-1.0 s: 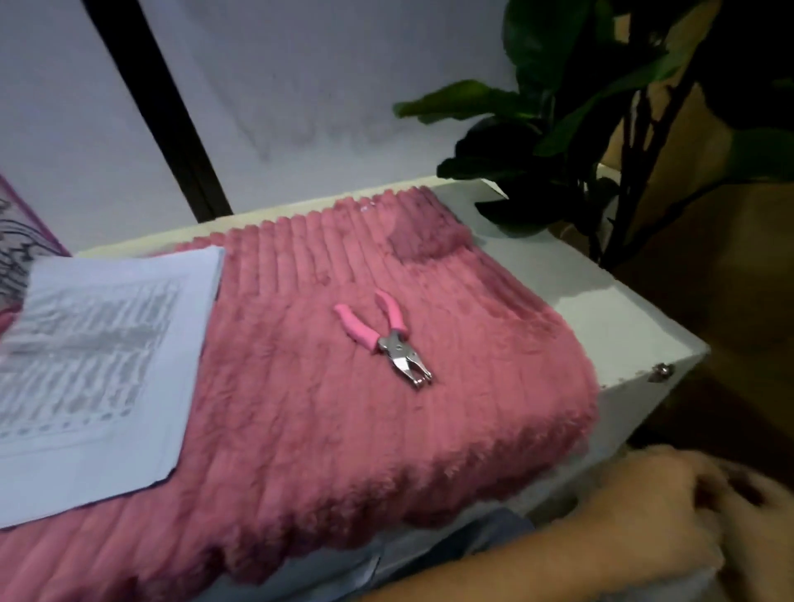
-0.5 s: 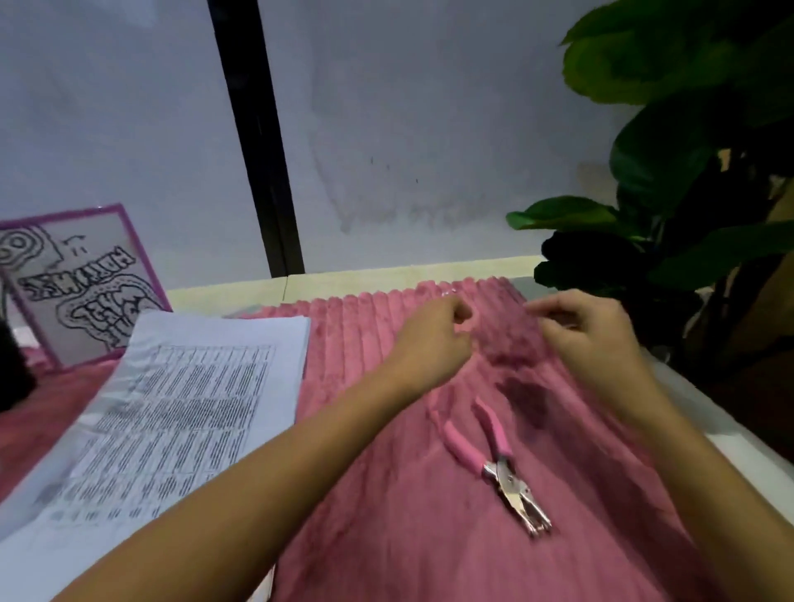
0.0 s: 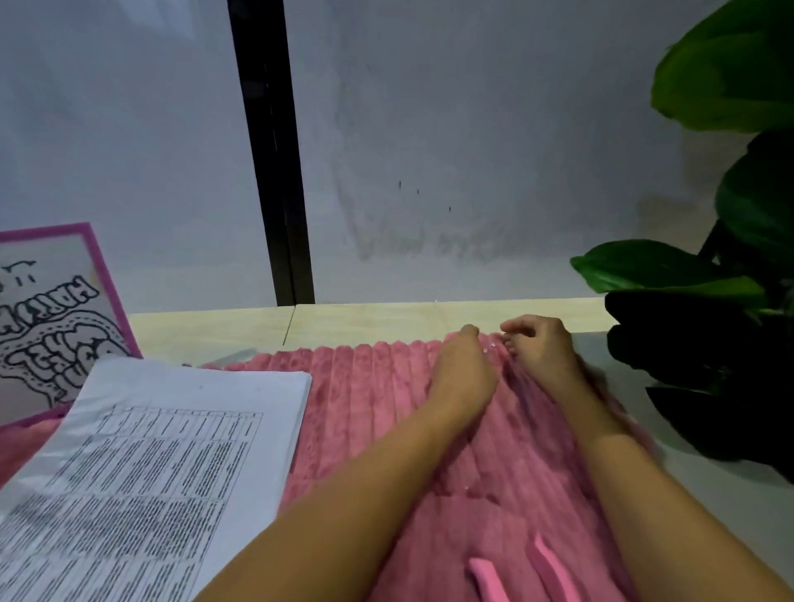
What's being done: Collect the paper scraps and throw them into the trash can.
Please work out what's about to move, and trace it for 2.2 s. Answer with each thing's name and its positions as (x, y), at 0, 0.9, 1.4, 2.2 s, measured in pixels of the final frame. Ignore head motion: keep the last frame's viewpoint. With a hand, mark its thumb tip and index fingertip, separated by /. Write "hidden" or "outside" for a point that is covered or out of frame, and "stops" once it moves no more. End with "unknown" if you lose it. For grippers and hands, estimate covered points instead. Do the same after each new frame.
left hand: (480, 351)/(479, 335) (467, 333)/(463, 352) (402, 293)/(405, 304) unknown
right hand: (515, 343)/(498, 332) (506, 331)/(500, 334) (493, 340)/(485, 347) unknown

